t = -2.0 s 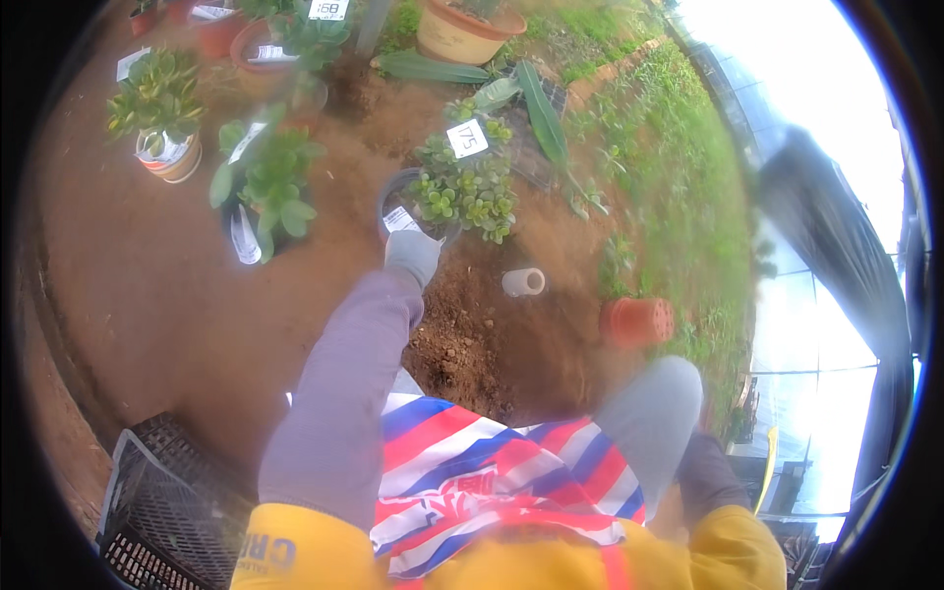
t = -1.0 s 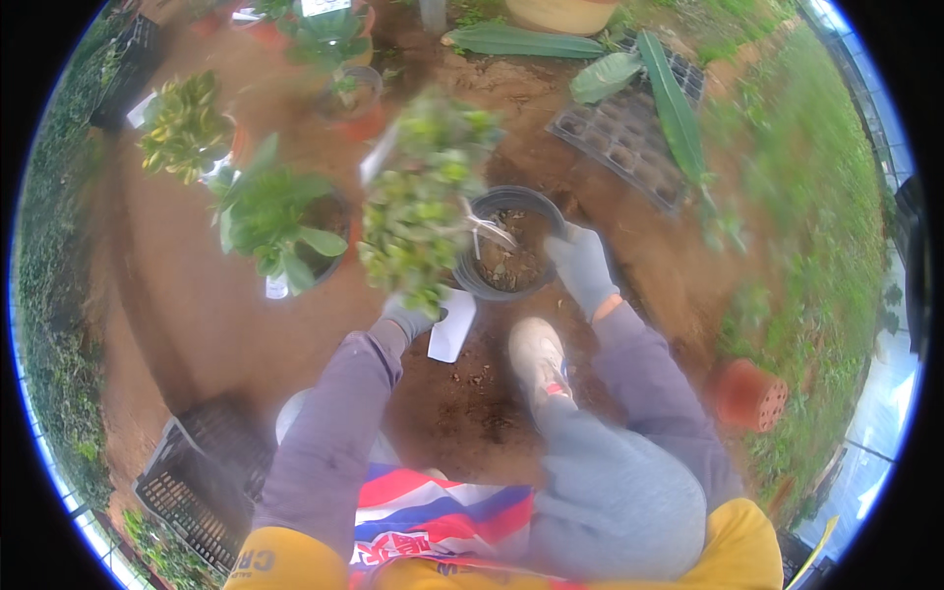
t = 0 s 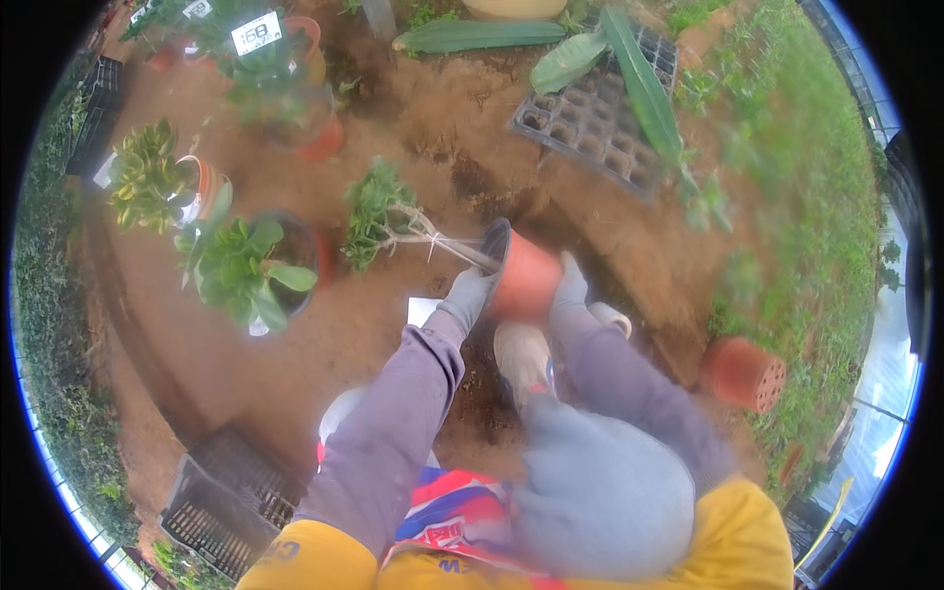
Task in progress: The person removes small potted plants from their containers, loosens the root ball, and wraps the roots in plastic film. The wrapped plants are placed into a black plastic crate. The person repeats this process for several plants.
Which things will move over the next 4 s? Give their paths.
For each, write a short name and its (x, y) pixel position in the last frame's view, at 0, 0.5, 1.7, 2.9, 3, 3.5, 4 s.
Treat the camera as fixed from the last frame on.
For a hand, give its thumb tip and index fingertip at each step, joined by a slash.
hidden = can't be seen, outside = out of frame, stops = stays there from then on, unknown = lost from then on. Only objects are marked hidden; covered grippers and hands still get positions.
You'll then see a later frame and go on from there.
small-leaved jade plant with tied trunk: (420, 233) (426, 215) (434, 201) (417, 162) (411, 163) (411, 152) (417, 156)
orange plastic pot with dark rim: (522, 274) (521, 269) (756, 377) (742, 384) stops
left hand: (507, 277)/(503, 268) (510, 270)/(502, 259) (485, 240)/(496, 221) (449, 222)/(472, 224) (442, 210)/(455, 211) (464, 228)/(474, 209) (476, 212)/(471, 210)
right hand: (569, 252)/(553, 257) (564, 253)/(545, 249) (780, 374)/(814, 358) (503, 211)/(513, 214) (507, 224)/(525, 197) (488, 229)/(495, 213) (470, 280)/(498, 205)

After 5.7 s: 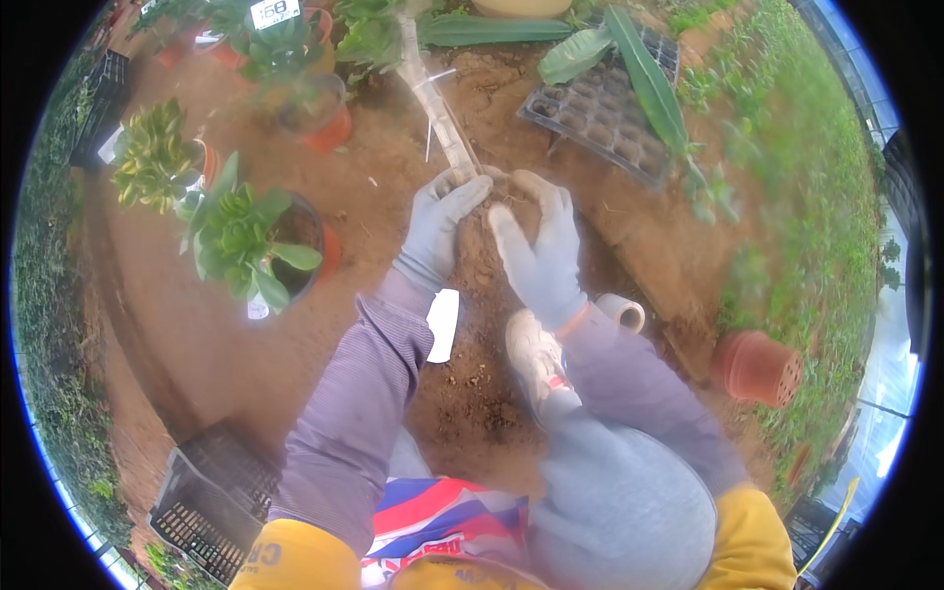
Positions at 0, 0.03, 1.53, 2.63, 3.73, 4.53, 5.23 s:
small-leaved jade plant with tied trunk: (437, 118) (436, 119) (462, 141) (412, 121) (429, 140) (444, 149) (438, 94)
roll of plastic film: (621, 314) (621, 314) (610, 304) (512, 174) (540, 284) (557, 273) (571, 158)
left hand: (482, 186)/(493, 175) (482, 186)/(492, 175) (499, 209)/(493, 190) (474, 205)/(468, 182) (485, 201)/(472, 184) (502, 210)/(486, 190) (499, 173)/(495, 154)
right hand: (496, 223)/(525, 184) (499, 215)/(522, 182) (611, 317)/(615, 282) (556, 199)/(558, 184) (509, 222)/(510, 214) (558, 289)/(586, 272) (527, 252)/(531, 246)

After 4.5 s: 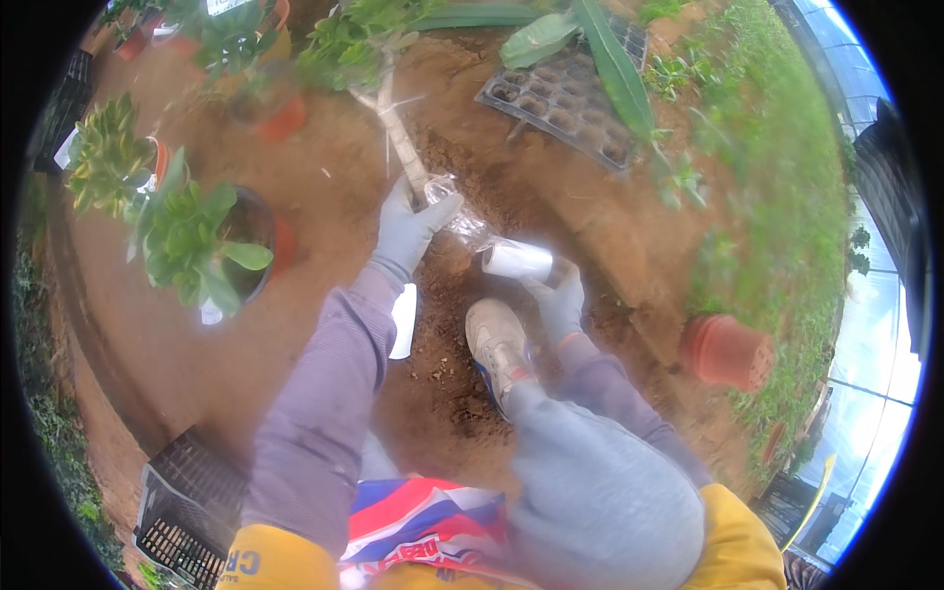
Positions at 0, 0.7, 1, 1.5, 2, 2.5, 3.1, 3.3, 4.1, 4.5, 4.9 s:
small-leaved jade plant with tied trunk: (398, 136) (392, 78) (391, 90) (394, 2) (453, 13) (443, 4) outside outside outside outside outside
roll of plastic film: (518, 261) (534, 138) (543, 20) (498, 252) (554, 92) (555, 107) (587, 71) (584, 67) (576, 54) (572, 47) (564, 64)
left hand: (459, 199)/(443, 178) (456, 159)/(452, 139) (457, 186)/(449, 161) (475, 70)/(472, 67) (487, 149)/(481, 116) (487, 137)/(484, 96) (553, 133)/(519, 78) (517, 123)/(489, 46) (481, 55)/(454, 40) (500, 96)/(455, 23) (471, 89)/(455, 50)
right hand: (519, 277)/(548, 260) (487, 241)/(490, 234) (593, 81)/(557, 51) (511, 244)/(507, 220) (539, 148)/(534, 118) (536, 172)/(561, 93) (590, 120)/(560, 87) (612, 115)/(557, 67) (497, 131)/(477, 115) (552, 92)/(531, 72) (617, 118)/(569, 80)

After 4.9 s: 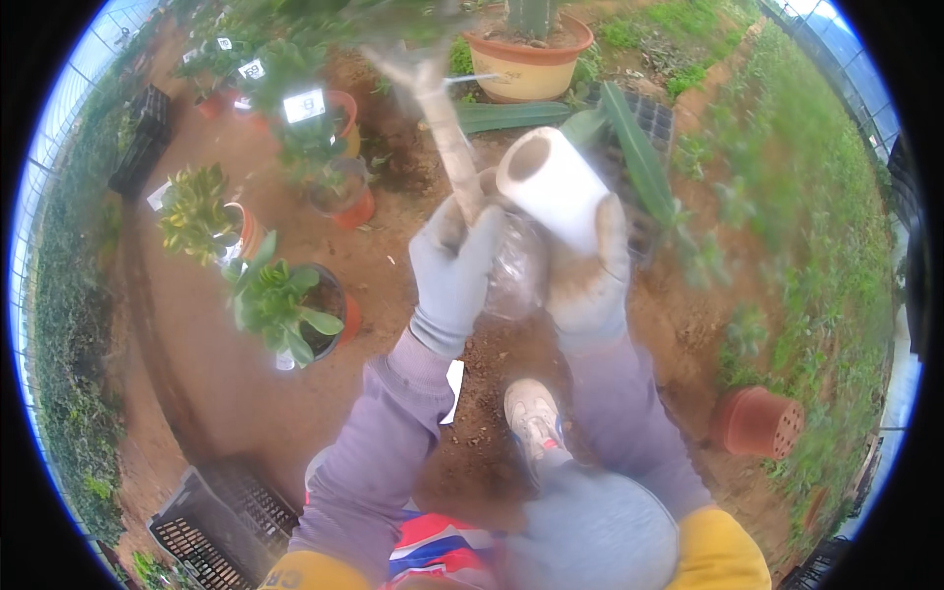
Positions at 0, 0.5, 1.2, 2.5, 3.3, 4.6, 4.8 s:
small-leaved jade plant with tied trunk: (447, 133) (455, 91) (404, 121) (388, 261) (241, 301) outside outside
roll of plastic film: (558, 189) (559, 155) (537, 229) (536, 335) stops
left hand: (491, 214)/(482, 177) (478, 176)/(463, 156) (475, 195)/(479, 173) (409, 359)/(414, 332) (247, 490)/(236, 423) outside/(347, 589) outside/(349, 588)
right hand: (606, 227)/(568, 198) (536, 215)/(532, 187) (567, 271)/(556, 213) (455, 381)/(451, 375) (432, 400)/(388, 406) (366, 437)/(344, 431) (365, 438)/(345, 428)

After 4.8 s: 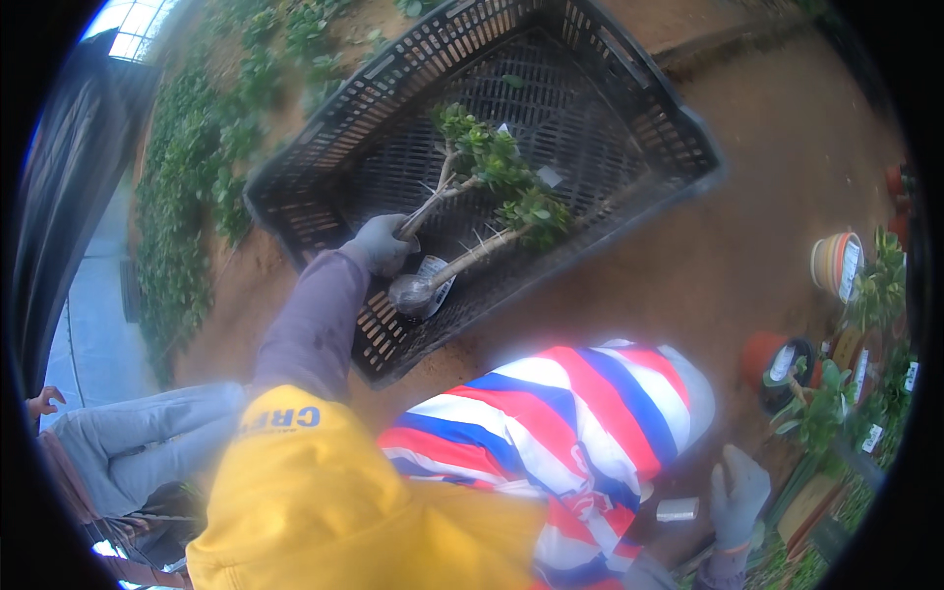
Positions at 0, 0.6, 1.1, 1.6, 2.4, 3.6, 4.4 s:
small-leaved jade plant with tied trunk: (445, 187) (553, 201) stops
large-leaved succulent plant: (823, 409) (823, 409) (823, 409) (775, 337) (766, 435) (716, 352) (759, 357)
orange plastic pot with dark rim: (776, 367) (776, 367) (776, 367) (760, 344) (744, 458) (698, 437) outside
white printed label: (782, 363) (782, 363) (782, 363) (740, 302) hidden (743, 383) hidden
left hand: (410, 251)/(418, 236) (398, 230)/(379, 191) (720, 405)/(751, 400) (736, 380)/(763, 370) (711, 466)/(722, 468) (696, 428)/(697, 415) (756, 435)/(757, 427)
right hand: (720, 471)/(732, 453) (725, 482)/(737, 465) (684, 498)/(691, 492) (699, 450)/(699, 447) (725, 463)/(730, 454) (716, 457)/(712, 442) outside

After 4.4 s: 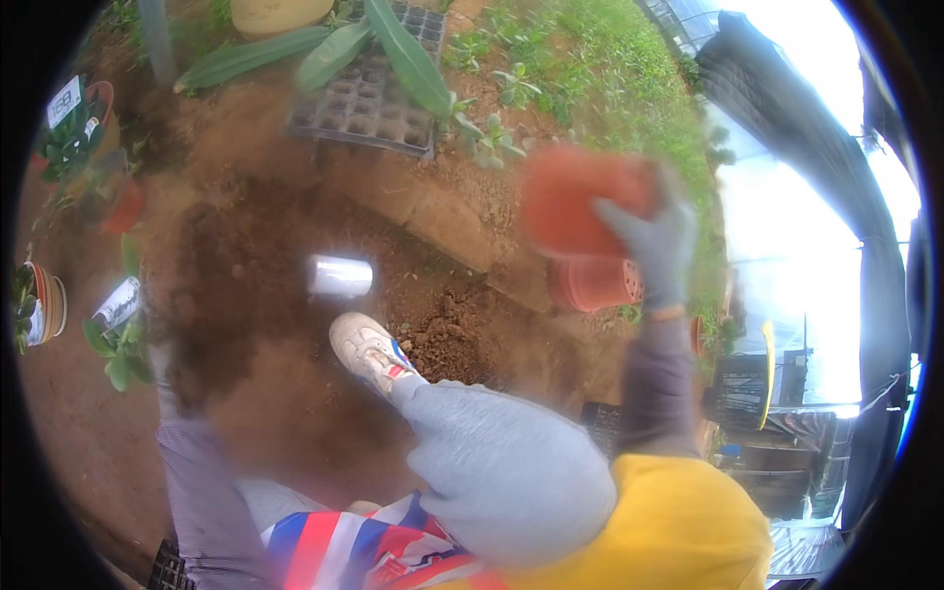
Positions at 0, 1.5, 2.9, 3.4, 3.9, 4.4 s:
roll of plastic film: (341, 276) (341, 276) (341, 276) (341, 276) (341, 276) (279, 222)
large-leaved succulent plant: (140, 336) (131, 292) (144, 238) (125, 222) (130, 257) (135, 251)
orange plastic pot with dark rim: (587, 204) (594, 259) stops
left hand: (190, 252)/(191, 236) (181, 283)/(197, 282) (189, 249)/(187, 234) (193, 240)/(190, 225) (179, 255)/(177, 249) (203, 277)/(203, 262)
right hand: (608, 210)/(645, 162) (246, 341)/(234, 248) (250, 320)/(231, 226) (220, 288)/(209, 213) (286, 213)/(282, 200) (310, 227)/(295, 200)

